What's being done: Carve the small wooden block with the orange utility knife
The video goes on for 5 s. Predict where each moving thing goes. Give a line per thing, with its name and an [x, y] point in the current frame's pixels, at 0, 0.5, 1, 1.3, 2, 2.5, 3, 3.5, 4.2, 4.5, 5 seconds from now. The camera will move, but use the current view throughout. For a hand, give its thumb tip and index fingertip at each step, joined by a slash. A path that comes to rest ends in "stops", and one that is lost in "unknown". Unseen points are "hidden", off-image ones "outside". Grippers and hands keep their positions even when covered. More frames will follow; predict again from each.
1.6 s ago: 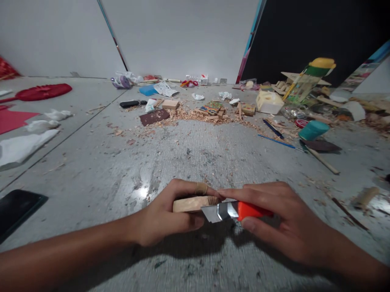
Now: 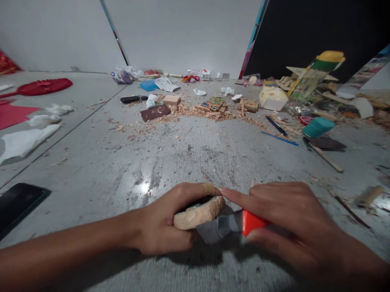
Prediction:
round wooden block with teal markings: [199, 213] [196, 203] [200, 213] [196, 194] [199, 192] [201, 198] [201, 191] [200, 195] [207, 208] [200, 185] [200, 180]
orange utility knife: [246, 223] [247, 204] [292, 149] [247, 202] [242, 206] [278, 159] [248, 202] [251, 209] [287, 149] [255, 193] [246, 193]
left hand: [201, 246]/[224, 222] [196, 238]/[212, 221] [204, 265]/[225, 218] [211, 226]/[217, 188] [223, 226]/[206, 196] [224, 244]/[211, 191] [225, 229]/[208, 183] [220, 232]/[210, 189] [229, 258]/[214, 204] [224, 216]/[205, 175] [215, 199]/[200, 171]
right hand: [250, 234]/[221, 194] [249, 209]/[222, 181] [280, 148]/[263, 136] [245, 204]/[223, 180] [240, 212]/[220, 187] [273, 158]/[256, 144] [246, 208]/[225, 186] [252, 212]/[226, 189] [282, 149]/[267, 135] [251, 195]/[232, 179] [243, 195]/[227, 179]

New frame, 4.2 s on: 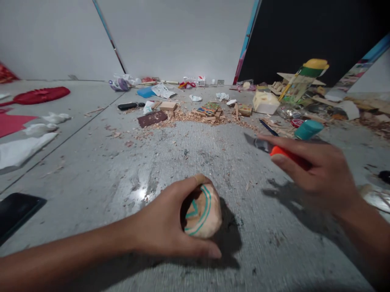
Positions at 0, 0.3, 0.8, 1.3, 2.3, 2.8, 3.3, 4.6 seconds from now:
round wooden block with teal markings: [202, 211] [195, 189] [195, 183] [193, 195] [194, 198] [195, 196] [194, 196] hidden
orange utility knife: [276, 152] [248, 194] [239, 194] [231, 193] [228, 205] [234, 193] [238, 199] [271, 162]
left hand: [223, 259]/[209, 207] [219, 218]/[201, 179] [210, 202]/[195, 175] [207, 195]/[187, 189] [203, 208]/[211, 214] [216, 209]/[201, 223] [210, 203]/[206, 215] unknown
right hand: [271, 151]/[257, 138] [243, 197]/[226, 181] [237, 197]/[222, 182] [227, 196]/[214, 185] [226, 212]/[212, 190] [242, 179]/[231, 165] [235, 202]/[218, 184] [266, 161]/[252, 149]

